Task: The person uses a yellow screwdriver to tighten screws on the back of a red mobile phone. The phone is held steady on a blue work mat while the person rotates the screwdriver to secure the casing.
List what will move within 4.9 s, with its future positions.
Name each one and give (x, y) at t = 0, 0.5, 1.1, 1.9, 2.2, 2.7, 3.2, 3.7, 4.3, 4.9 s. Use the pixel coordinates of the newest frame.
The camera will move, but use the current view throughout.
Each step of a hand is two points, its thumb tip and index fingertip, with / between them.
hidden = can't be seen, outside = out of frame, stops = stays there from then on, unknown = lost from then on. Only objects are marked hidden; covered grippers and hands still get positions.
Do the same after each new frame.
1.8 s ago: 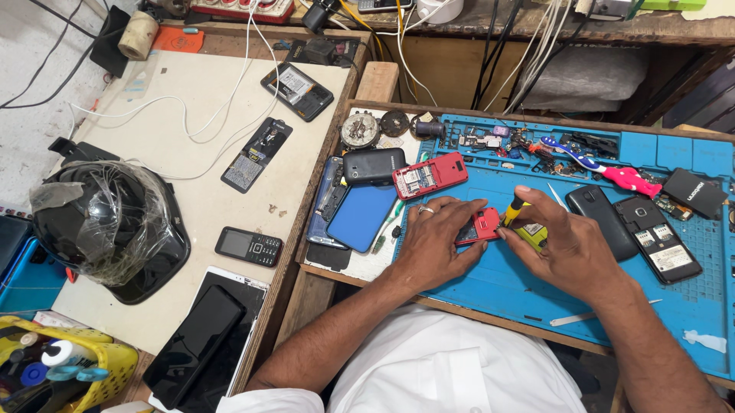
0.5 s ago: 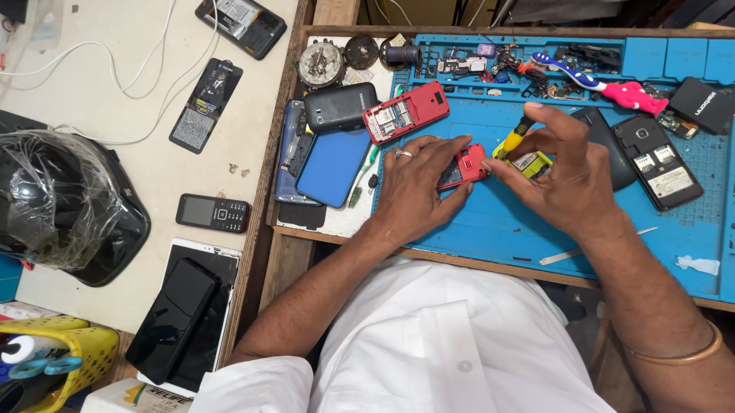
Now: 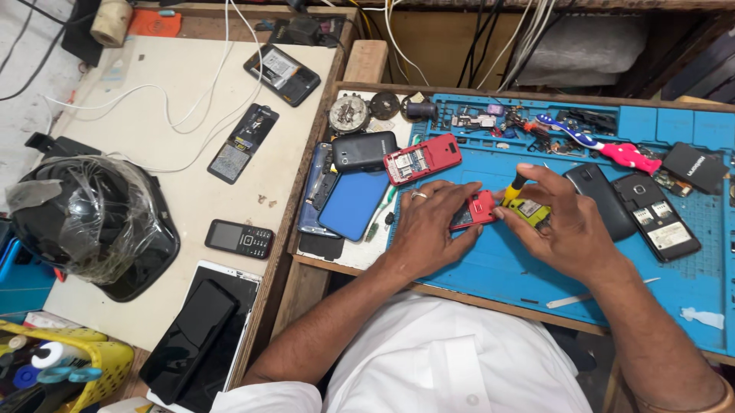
yellow screwdriver: (512, 190) (507, 196) (506, 205) (513, 199) (508, 199) (515, 198) stops
right hand: (501, 217)/(528, 164) (499, 223)/(521, 174) (499, 221)/(518, 190) (503, 227)/(530, 176) (502, 225)/(525, 175) (503, 221)/(531, 176) (509, 215)/(548, 175) (508, 225)/(537, 180) (506, 228)/(539, 175) (506, 230)/(537, 174)

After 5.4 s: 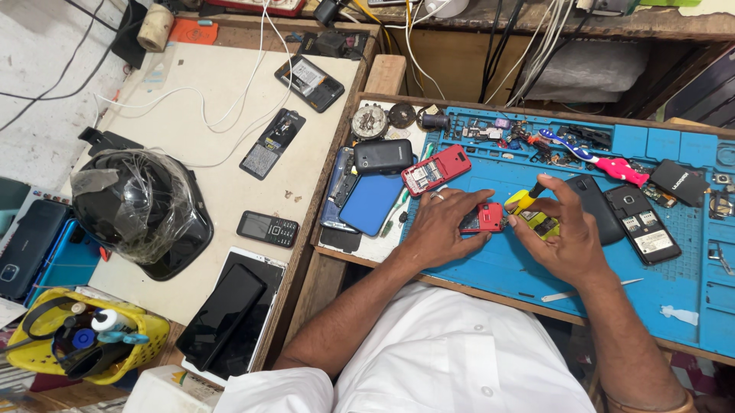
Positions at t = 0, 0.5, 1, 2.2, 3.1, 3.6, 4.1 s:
right hand: (512, 223)/(543, 177) (506, 220)/(543, 184) (503, 222)/(536, 185) (504, 221)/(533, 190) (503, 219)/(536, 189) (507, 223)/(534, 183) (504, 224)/(537, 188)

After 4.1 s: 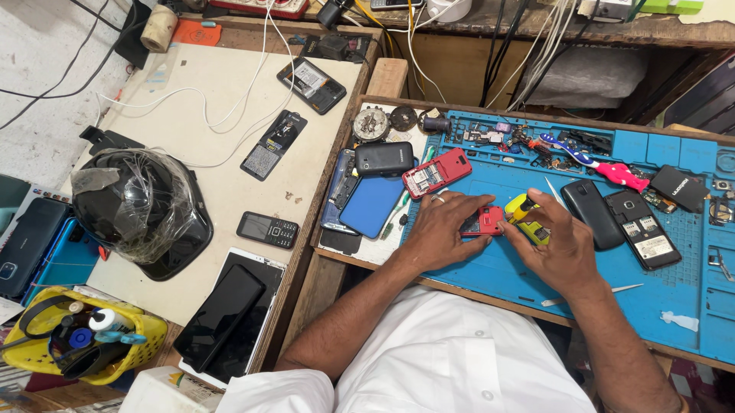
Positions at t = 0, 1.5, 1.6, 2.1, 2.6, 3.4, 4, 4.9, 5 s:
yellow screwdriver: (520, 211) (521, 206) (521, 206) (517, 208) (522, 204) (514, 211) (528, 210) (542, 204) (531, 189)
red mobile phone with open back: (480, 221) (481, 221) (481, 220) (481, 221) (482, 221) (480, 221) (484, 224) (523, 183) (523, 183)
left hand: (487, 243)/(490, 197) (487, 243)/(490, 197) (487, 242)/(491, 197) (487, 243)/(490, 197) (487, 242)/(491, 197) (488, 244)/(490, 200) (491, 243)/(496, 203) (505, 237)/(497, 204) (532, 236)/(526, 204)
right hand: (504, 228)/(537, 192) (504, 226)/(539, 185) (505, 225)/(540, 185) (505, 229)/(531, 188) (505, 231)/(537, 185) (504, 234)/(526, 194) (510, 227)/(548, 191) (525, 222)/(552, 180) (516, 210)/(544, 166)

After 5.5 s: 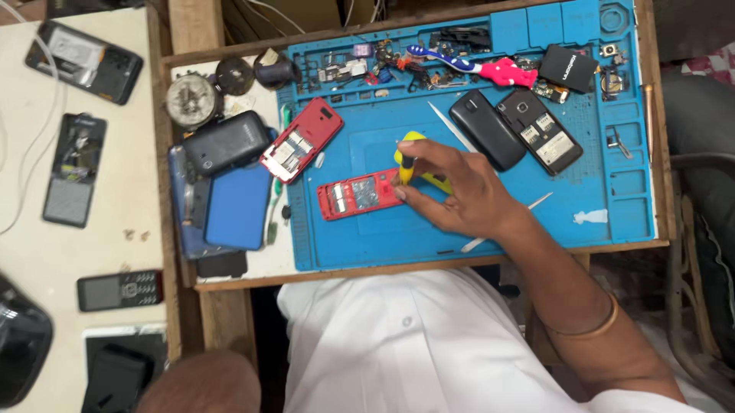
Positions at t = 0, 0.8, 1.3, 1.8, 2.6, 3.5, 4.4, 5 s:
yellow screwdriver: (405, 170) (387, 220) (406, 215) (389, 185) (387, 184) (396, 177) stops
red mobile phone with open back: (359, 195) (359, 195) (361, 272) (350, 206) (342, 218) stops
left hand: (339, 334)/(309, 326) (386, 373)/(391, 384) (356, 281)/(346, 267) (342, 234)/(327, 192) (353, 248)/(326, 201) stops
right hand: (393, 193)/(400, 141) (388, 243)/(391, 192) (403, 237)/(408, 185) (381, 206)/(391, 155) (384, 205)/(393, 164) (391, 202)/(401, 150) (387, 205)/(395, 157) (388, 203)/(398, 150)

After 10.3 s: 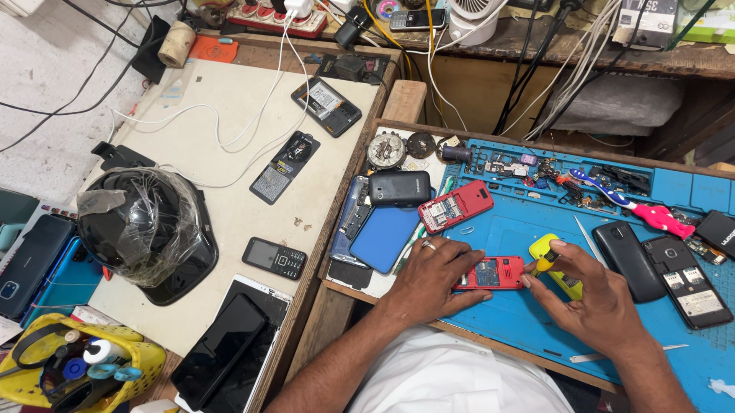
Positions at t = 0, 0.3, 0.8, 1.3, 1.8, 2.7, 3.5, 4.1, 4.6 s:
red mobile phone with open back: (488, 272) (488, 273) (488, 272) (488, 272) (488, 272) (488, 273) (491, 266) (504, 259) (502, 261)
left hand: (486, 301)/(478, 257) (486, 301)/(478, 257) (486, 301)/(478, 257) (485, 300)/(478, 257) (486, 301)/(478, 257) (485, 300)/(478, 257) (486, 291)/(476, 246) (496, 280)/(493, 239) (493, 282)/(495, 242)

